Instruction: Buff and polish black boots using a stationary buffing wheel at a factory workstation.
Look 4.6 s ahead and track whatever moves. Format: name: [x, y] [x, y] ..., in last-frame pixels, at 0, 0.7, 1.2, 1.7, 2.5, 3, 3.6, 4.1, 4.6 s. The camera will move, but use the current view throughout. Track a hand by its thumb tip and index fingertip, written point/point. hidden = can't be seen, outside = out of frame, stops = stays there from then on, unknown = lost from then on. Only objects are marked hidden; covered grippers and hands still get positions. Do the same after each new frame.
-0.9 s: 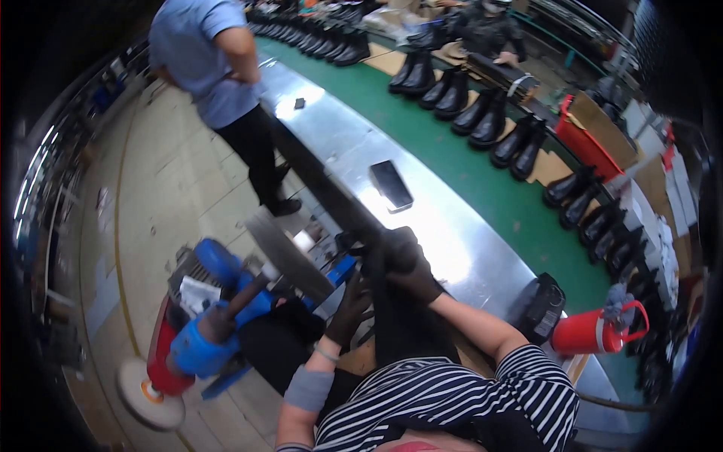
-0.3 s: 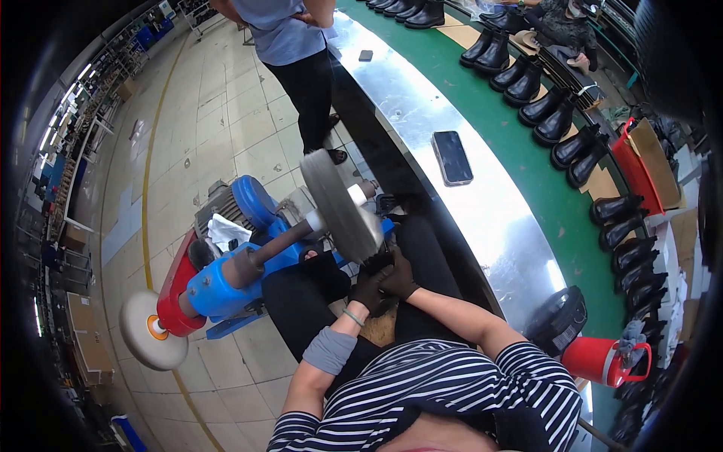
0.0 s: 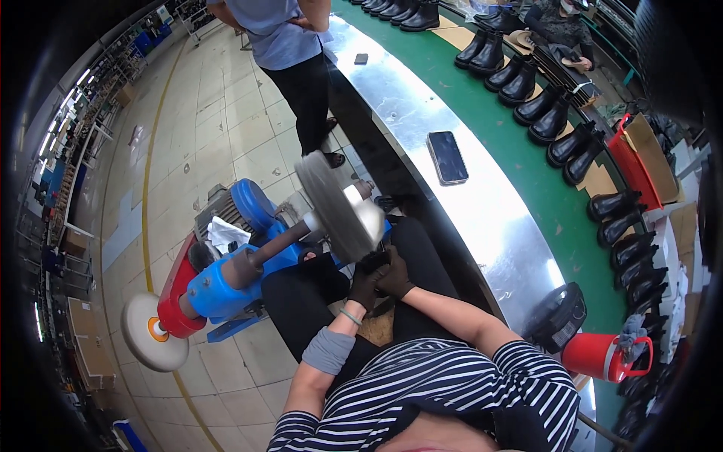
black leather wallet: [374, 262] [470, 217] [486, 209] stops
black ankle boot: [583, 159] [583, 159] [583, 159] [596, 160] [388, 277] [388, 280] [383, 281] [398, 264] [402, 261]
left hand: [386, 268]/[382, 256] [400, 277]/[399, 263] [393, 273]/[392, 268] [388, 269]/[390, 266] [366, 249]/[381, 245] [358, 247]/[373, 241] [352, 250]/[368, 244] [359, 246]/[370, 241] [354, 240]/[364, 228]
right hand: [369, 270]/[381, 250] [460, 215]/[477, 207] [557, 181]/[565, 174] [587, 177]/[595, 178] [374, 228]/[366, 228] [382, 220]/[359, 240] [365, 215]/[344, 229] [399, 295]/[408, 258] [408, 287]/[402, 266]

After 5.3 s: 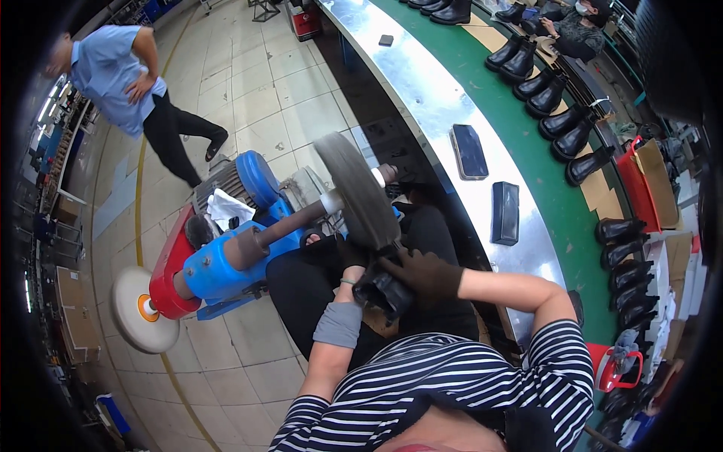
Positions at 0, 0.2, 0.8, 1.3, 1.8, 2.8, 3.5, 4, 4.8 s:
black ankle boot: [385, 284] [407, 287] [395, 286] [377, 268] [388, 283] [403, 251] [392, 249] [406, 253] [593, 179]
left hand: [343, 230]/[362, 221] [385, 239]/[374, 228] [383, 286]/[387, 275] [365, 254]/[383, 253] [366, 264]/[375, 258] [389, 252]/[391, 242] [349, 240]/[356, 227] [362, 231]/[376, 222] [467, 276]/[472, 226]
right hand: [415, 300]/[385, 261] [434, 314]/[410, 265] [425, 267]/[410, 271] [396, 217]/[387, 234] [382, 203]/[366, 211] [406, 263]/[408, 222] [422, 250]/[422, 219] [441, 258]/[451, 233] [547, 207]/[550, 192]

